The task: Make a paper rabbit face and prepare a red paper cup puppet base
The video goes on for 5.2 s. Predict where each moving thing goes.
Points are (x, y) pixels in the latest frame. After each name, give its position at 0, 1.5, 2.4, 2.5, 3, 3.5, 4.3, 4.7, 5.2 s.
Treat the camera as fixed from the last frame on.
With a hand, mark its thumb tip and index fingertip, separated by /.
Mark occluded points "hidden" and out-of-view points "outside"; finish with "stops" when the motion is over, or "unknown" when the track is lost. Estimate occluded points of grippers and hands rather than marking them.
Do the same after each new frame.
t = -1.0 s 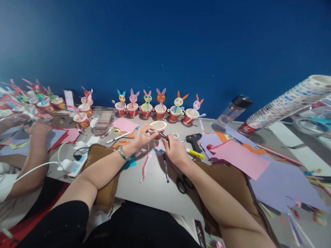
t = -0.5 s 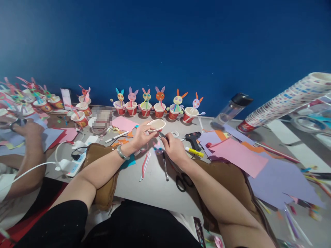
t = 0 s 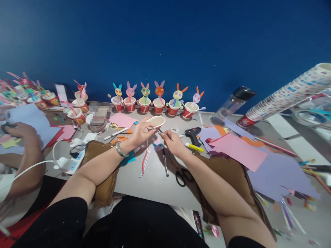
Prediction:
red paper cup: (156, 124) (156, 125) (155, 127) (156, 127) (155, 127) (158, 134) (155, 127) stops
small dark thread snips: (161, 132) (163, 132) (162, 132) (165, 133) (179, 132) (173, 136) (169, 137) (164, 135) (164, 134)
left hand: (156, 129)/(156, 129) (158, 129)/(156, 129) (160, 134)/(158, 123) (161, 136)/(158, 122) (159, 137)/(159, 124) (162, 149)/(166, 133) (159, 133)/(157, 123) (159, 133)/(155, 122) (159, 132)/(153, 121)
right hand: (161, 132)/(164, 139) (161, 135)/(164, 136) (161, 133)/(163, 137) (162, 134)/(164, 137) (165, 135)/(175, 133) (164, 138)/(168, 136) (164, 138)/(166, 138) (162, 136)/(164, 141) (162, 136)/(164, 140)

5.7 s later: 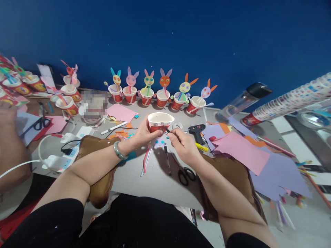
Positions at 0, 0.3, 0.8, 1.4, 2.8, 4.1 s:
red paper cup: (160, 123) (160, 124) (161, 125) (162, 125) (165, 135) (164, 136)
small dark thread snips: (169, 131) (169, 132) (165, 132) (166, 132) (177, 132) (179, 130)
left hand: (165, 132)/(158, 117) (163, 130)/(159, 117) (163, 132)/(163, 121) (162, 132)/(162, 120) (165, 135)/(162, 136) (166, 137)/(162, 133)

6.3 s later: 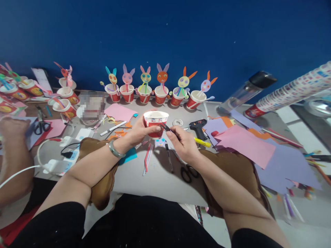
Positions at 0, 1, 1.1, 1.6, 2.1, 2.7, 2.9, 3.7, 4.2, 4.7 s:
red paper cup: (156, 123) (156, 124) (156, 123) (150, 119) (162, 125) (164, 117) (160, 116) (163, 120) (169, 115) (159, 129)
small dark thread snips: (169, 130) (165, 130) (164, 130) (173, 126) (180, 126) (163, 138) (166, 134) (176, 130) (183, 124) (174, 132)
left hand: (162, 128)/(157, 108) (164, 133)/(156, 109) (163, 133)/(155, 110) (162, 127)/(148, 102) (165, 132)/(158, 111) (162, 127)/(162, 129) (161, 128)/(161, 126) (167, 133)/(163, 124) (165, 139)/(152, 122) unknown
right hand: (167, 132)/(168, 136) (165, 130)/(167, 139) (165, 129)/(167, 139) (169, 129)/(172, 133) (171, 127)/(173, 129) (168, 135)/(163, 134) (162, 136)/(163, 128) (171, 130)/(175, 134) (176, 125)/(180, 132) (169, 133)/(175, 137)

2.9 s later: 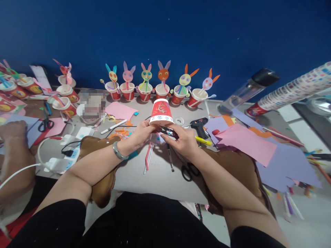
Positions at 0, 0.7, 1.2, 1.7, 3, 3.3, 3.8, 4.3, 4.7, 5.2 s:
red paper cup: (161, 114) (164, 118) (171, 113) (160, 127) (163, 133) stops
small dark thread snips: (168, 132) (178, 128) (185, 122) (176, 131) (178, 132) (177, 133) (178, 136) (178, 136) (177, 134) (195, 128)
left hand: (162, 126)/(162, 124) (168, 132)/(165, 122) (166, 138)/(153, 121) unknown
right hand: (163, 134)/(164, 126) (173, 128)/(176, 132) (177, 123)/(182, 130) (171, 131)/(177, 135) (175, 133)/(183, 134) (176, 134)/(183, 137) (178, 136)/(184, 139) (177, 136)/(183, 138) (176, 135)/(182, 139) (181, 131)/(183, 127)

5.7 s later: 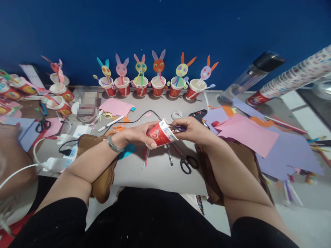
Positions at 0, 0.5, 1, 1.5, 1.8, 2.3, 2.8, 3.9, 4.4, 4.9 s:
red paper cup: (161, 134) (162, 134) (161, 130) (158, 127) (156, 137) (156, 138) (156, 137) (159, 137) (159, 132) (157, 123)
small dark thread snips: (177, 128) (175, 125) (174, 125) (184, 121) (170, 127) (169, 125) (168, 125) (174, 124) (176, 122) (169, 122)
left hand: (158, 148)/(167, 133) (159, 150)/(168, 132) (160, 143)/(166, 129) (154, 134)/(167, 125) (160, 134)/(163, 118) (162, 130)/(160, 130) (163, 128)/(154, 129) (163, 133)/(160, 130) (160, 127)/(158, 126) (156, 118)/(155, 120)
right hand: (170, 135)/(170, 133) (170, 134)/(174, 131) (169, 131)/(170, 127) (174, 129)/(170, 127) (162, 132)/(167, 133) (161, 129)/(165, 130) (160, 128)/(164, 130) (163, 124)/(168, 129) (165, 123)/(170, 120) (166, 125)/(169, 123)

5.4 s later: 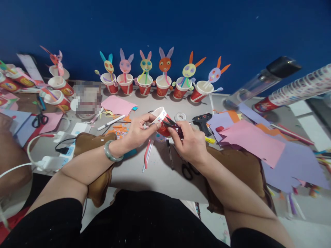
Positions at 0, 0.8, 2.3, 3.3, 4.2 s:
red paper cup: (161, 123) (161, 123) (162, 127) (162, 126) (162, 133)
left hand: (162, 123)/(159, 125) (163, 125)/(159, 127) (163, 123)/(159, 126) (164, 125)/(159, 128) (164, 127)/(155, 132)

